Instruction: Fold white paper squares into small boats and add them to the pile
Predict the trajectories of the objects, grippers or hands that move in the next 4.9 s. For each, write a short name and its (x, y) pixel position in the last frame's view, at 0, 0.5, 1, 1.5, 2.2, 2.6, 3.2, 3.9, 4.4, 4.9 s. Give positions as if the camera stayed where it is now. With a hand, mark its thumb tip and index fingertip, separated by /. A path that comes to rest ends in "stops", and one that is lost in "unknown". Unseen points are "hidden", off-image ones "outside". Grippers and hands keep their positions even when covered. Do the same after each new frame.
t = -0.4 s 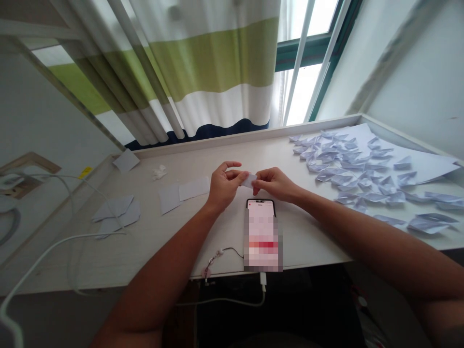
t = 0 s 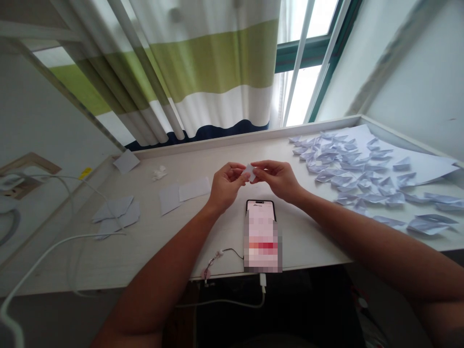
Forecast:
left hand: (255, 173)/(245, 170) (250, 176)/(247, 173) (255, 176)/(248, 172) (253, 177)/(249, 174) (253, 181)/(247, 170) (252, 176)/(247, 174) (255, 177)/(248, 177) (260, 182)/(252, 182) (254, 174)/(251, 172) (256, 173)/(250, 172)
right hand: (252, 171)/(250, 167) (253, 172)/(250, 174) (254, 172)/(253, 170) (253, 177)/(256, 174) (253, 174)/(260, 172) (252, 176)/(260, 170) (250, 174)/(252, 181) (247, 182)/(252, 185) (251, 174)/(250, 175) (251, 175)/(254, 176)

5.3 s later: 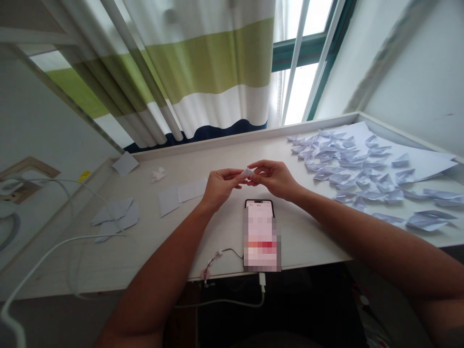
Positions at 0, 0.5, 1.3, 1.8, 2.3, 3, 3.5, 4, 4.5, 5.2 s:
right hand: (247, 177)/(247, 169) (246, 176)/(251, 181) (247, 181)/(248, 179) (250, 180)/(251, 176) (247, 177)/(249, 175) (248, 186)/(254, 179) (250, 183)/(253, 178) stops

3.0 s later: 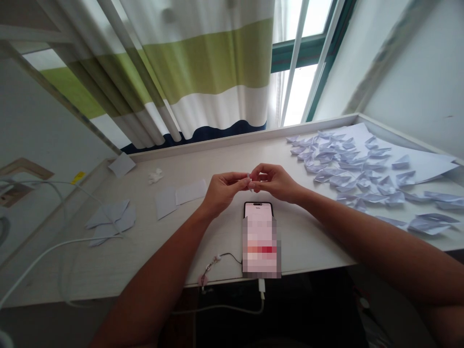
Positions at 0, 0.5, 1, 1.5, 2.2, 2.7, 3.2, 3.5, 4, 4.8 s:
left hand: (256, 180)/(251, 177) (257, 180)/(253, 175) (255, 182)/(254, 175) (253, 179)/(252, 173) (253, 177)/(247, 174) (254, 181)/(249, 181) (256, 181)/(251, 175) (254, 176)/(247, 178) (251, 176)/(247, 175) (246, 176)/(247, 177)
right hand: (246, 189)/(253, 181) (249, 186)/(252, 180) (246, 182)/(249, 180) (244, 177)/(249, 177) (246, 180)/(249, 179) (245, 181)/(249, 186) (250, 170)/(251, 174) (254, 165)/(256, 170) (253, 173)/(253, 173) (248, 180)/(249, 177)

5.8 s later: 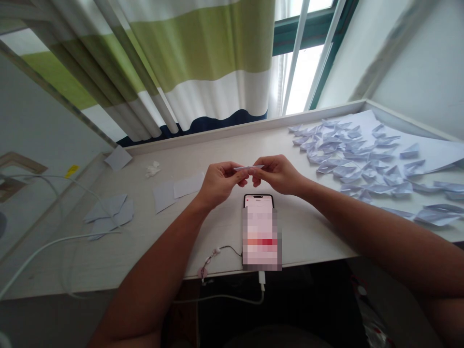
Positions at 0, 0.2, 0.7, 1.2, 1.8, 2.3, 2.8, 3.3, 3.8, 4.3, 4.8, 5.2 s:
white folded paper boat: (249, 169) (250, 170) (253, 167) (248, 176) (265, 165) (300, 150) (296, 158) stops
small white paper sheet: (188, 186) (188, 186) (188, 186) (188, 186) (188, 186) (188, 186) (188, 186) (188, 186) (179, 193) (194, 188) (247, 159) (247, 165)
left hand: (255, 171)/(249, 172) (253, 171)/(251, 171) (252, 169)/(251, 169) (253, 173)/(252, 176) (269, 170)/(267, 169) (304, 148)/(302, 151) (283, 146)/(281, 139) (158, 200)/(165, 188) (165, 207)/(167, 196) (179, 189)/(184, 181) (257, 161)/(249, 166) (240, 163)/(237, 161)
right hand: (247, 171)/(253, 178) (247, 172)/(253, 176) (248, 169)/(247, 163) (246, 174)/(239, 169) (265, 173)/(261, 159) (308, 151)/(309, 152) (303, 148)/(302, 148) (189, 206)/(180, 193) (184, 193)/(189, 191) (199, 188)/(201, 192) (249, 152)/(246, 162) (252, 161)/(249, 160)

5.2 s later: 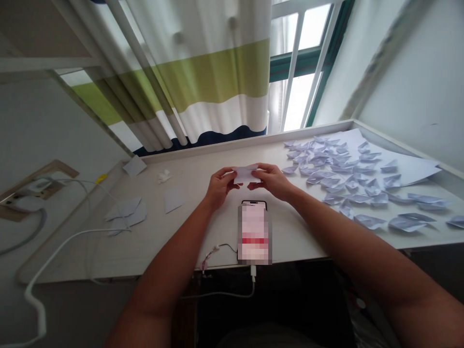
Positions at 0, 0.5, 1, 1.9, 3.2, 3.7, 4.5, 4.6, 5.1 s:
small white paper sheet: (246, 175) (248, 184) (248, 178) (247, 179) (246, 178) (245, 180) (246, 181) (246, 181) (241, 176)
left hand: (239, 173)/(237, 171) (246, 178)/(243, 172) (246, 174)/(243, 177) (246, 175)/(242, 178) (242, 175)/(242, 173) (246, 179)/(244, 172) (253, 183)/(249, 186) (252, 181)/(249, 184) (246, 175)/(242, 179)
right hand: (249, 171)/(247, 171) (243, 180)/(245, 176) (243, 176)/(252, 179) (246, 172)/(249, 181) (249, 175)/(246, 172) (246, 178)/(245, 176) (243, 177)/(248, 183) (246, 172)/(245, 175) (246, 178)/(243, 173)

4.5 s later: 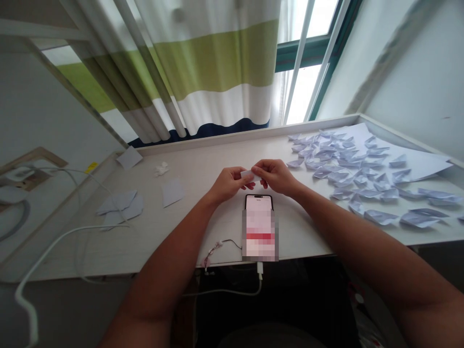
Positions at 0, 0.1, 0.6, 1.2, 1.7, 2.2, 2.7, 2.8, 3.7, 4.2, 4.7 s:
small white paper sheet: (249, 175) (250, 174) (244, 169) (249, 174) (254, 174) (255, 178) (249, 166) (249, 167) (250, 163) (252, 166) (254, 163)
left hand: (259, 176)/(253, 179) (258, 173)/(253, 177) (252, 167)/(246, 172) (258, 175)/(257, 174) (259, 172)/(260, 177) (260, 174)/(263, 180) (250, 165)/(251, 172) (249, 166)/(251, 173) (251, 168)/(246, 161) (253, 173)/(247, 172) (256, 170)/(250, 171)
right hand: (248, 169)/(252, 176) (251, 163)/(249, 168) (252, 170)/(247, 165) (248, 171)/(246, 170) (251, 167)/(252, 172) (251, 167)/(252, 173) (246, 172)/(254, 172) (246, 172)/(255, 172) (251, 170)/(247, 166) (247, 174)/(249, 175) (251, 167)/(252, 170)

